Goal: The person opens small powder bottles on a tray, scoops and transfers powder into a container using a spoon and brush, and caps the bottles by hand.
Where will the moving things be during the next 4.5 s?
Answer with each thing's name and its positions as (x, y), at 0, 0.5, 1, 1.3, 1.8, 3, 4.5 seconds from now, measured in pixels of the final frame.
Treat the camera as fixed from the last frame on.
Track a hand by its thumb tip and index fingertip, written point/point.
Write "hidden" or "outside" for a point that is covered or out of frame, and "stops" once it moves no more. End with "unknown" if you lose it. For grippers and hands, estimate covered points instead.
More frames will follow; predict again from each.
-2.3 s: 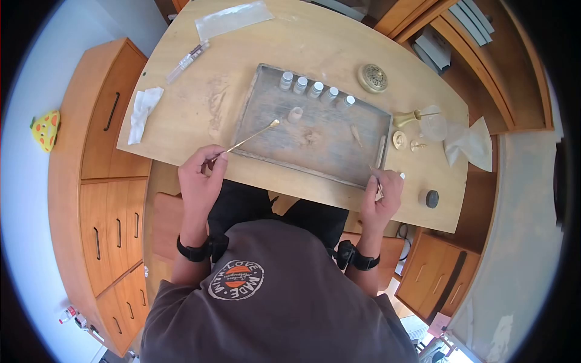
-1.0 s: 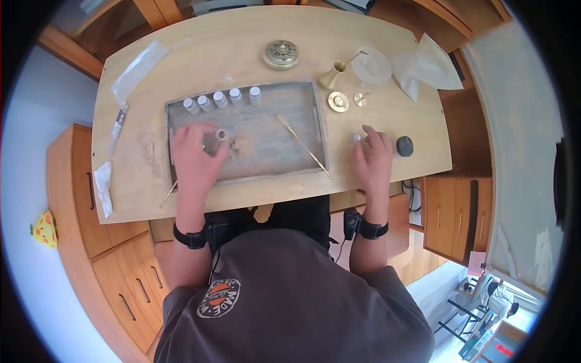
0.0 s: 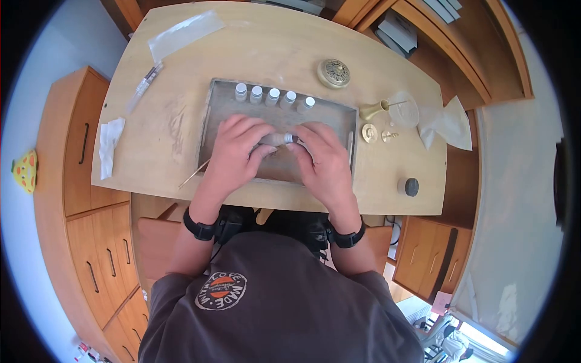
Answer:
small glass powder bottle: (275, 140) (273, 142) (273, 143) (274, 143) (275, 154) (222, 94) (230, 92)
small glass powder bottle: (241, 93) (241, 93) (241, 93) (241, 93) (241, 93) (241, 93) (264, 154)
silver bottle cap: (289, 139) (284, 141) (283, 141) (285, 143) (283, 152) (220, 88) (228, 86)
silver bottle cap: (241, 88) (241, 88) (241, 88) (241, 88) (241, 88) (241, 88) (273, 152)
left hand: (269, 148)/(271, 132) (271, 152)/(272, 135) (272, 152)/(271, 136) (270, 153)/(271, 135) (274, 160)/(279, 143) (219, 100)/(221, 81) (268, 160)/(276, 141)
right hand: (293, 147)/(295, 130) (289, 146)/(289, 133) (284, 142)/(292, 142) (286, 149)/(293, 140) (286, 159)/(294, 148) (299, 164)/(301, 162) (278, 160)/(283, 152)

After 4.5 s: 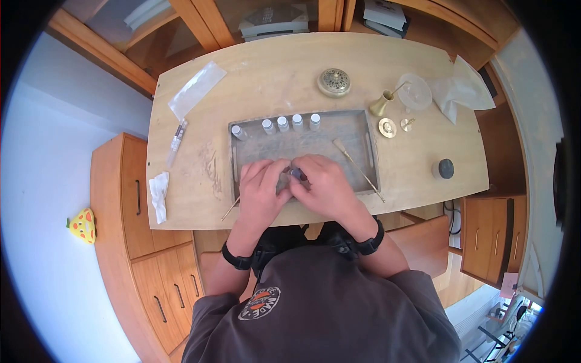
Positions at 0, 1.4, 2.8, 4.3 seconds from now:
long brass spoon: (233, 205) (233, 205) (233, 205) (244, 190)
small glass powder bottle: (285, 177) (297, 190) (275, 157) (275, 155)
silver bottle cap: (296, 172) hidden (401, 161) hidden
left hand: (288, 181)/(287, 164) (305, 203)/(308, 176) (273, 163)/(265, 147) (231, 195)/(230, 192)
right hand: (294, 179)/(296, 171) (327, 201)/(312, 191) (399, 165)/(405, 160) (370, 163)/(366, 164)

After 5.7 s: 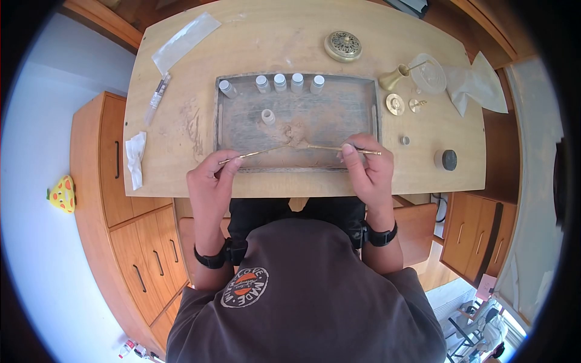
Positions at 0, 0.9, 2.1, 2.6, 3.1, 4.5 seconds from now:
long brass spoon: (252, 153) (235, 144) (224, 126) (222, 125) (236, 145) (240, 141)
brass-handled brush: (338, 149) (349, 140) hidden (352, 141) (353, 149) (345, 149)
left hand: (237, 159)/(235, 155) (210, 152)/(211, 148) (198, 137)/(197, 131) (194, 139)/(193, 131) (216, 152)/(215, 148) (218, 148)/(217, 144)
right hand: (345, 147)/(346, 147) (362, 137)/(358, 137) unknown

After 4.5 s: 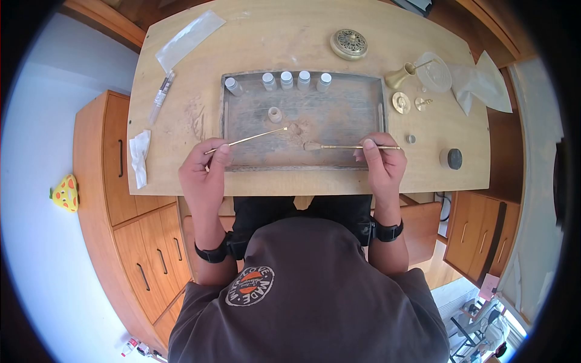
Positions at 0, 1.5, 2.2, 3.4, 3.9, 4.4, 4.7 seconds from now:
long brass spoon: (247, 139) (227, 129) (241, 139) (256, 143) (253, 145) (253, 143) (236, 137)
brass-handled brush: (352, 147) (350, 138) (340, 147) (340, 141) (341, 141) stops
left hand: (225, 146)/(223, 142) (207, 141)/(204, 136) (235, 143)/(235, 135) (236, 147)/(236, 144) (236, 149)/(235, 146) (233, 148)/(233, 145) (210, 145)/(211, 143)
right hand: (366, 142)/(362, 142) (372, 134)/(365, 133) (354, 139)/(350, 140) (354, 137)/(349, 137) (356, 136)/(351, 136) stops

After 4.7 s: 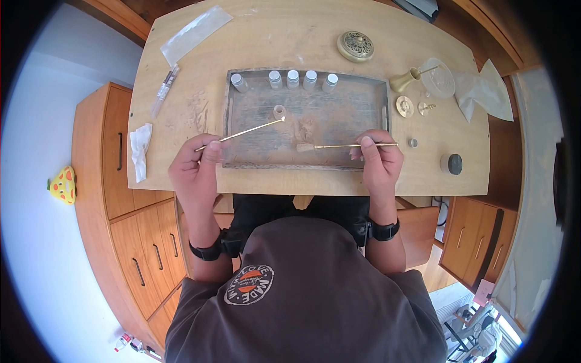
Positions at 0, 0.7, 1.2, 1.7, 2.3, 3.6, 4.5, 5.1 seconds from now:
long brass spoon: (241, 133) (232, 126) (232, 126) (233, 125) (249, 141) (267, 143) (242, 133) (233, 125)
brass-handled brush: (348, 145) (347, 146) (347, 146) (354, 146) (363, 146) (357, 142) stops
left hand: (214, 141)/(215, 138) (208, 136)/(207, 133) (209, 140)/(207, 134) (209, 140)/(207, 134) (227, 149)/(225, 145) (248, 147)/(247, 143) (216, 142)/(217, 138) (210, 138)/(207, 135)

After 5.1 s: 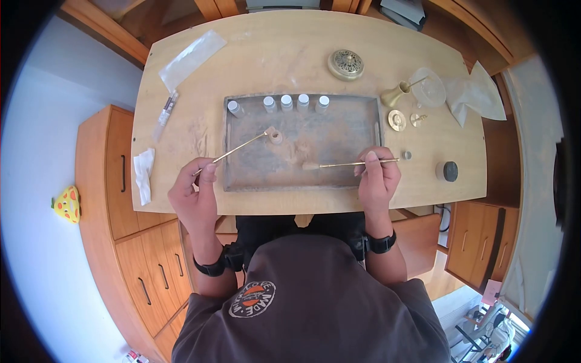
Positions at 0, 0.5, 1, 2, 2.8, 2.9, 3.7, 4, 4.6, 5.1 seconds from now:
long brass spoon: (231, 152) (234, 151) (235, 152) (254, 172) (260, 172) (260, 172) (233, 149) (234, 149) (235, 148) (212, 157)
left hand: (210, 164)/(208, 161) (213, 166)/(210, 162) (210, 169)/(208, 163) (242, 178)/(240, 174) (247, 177)/(245, 174) (247, 177)/(245, 173) (206, 163)/(203, 157) (210, 162)/(208, 157) (210, 165)/(208, 158) (188, 177)/(187, 172)

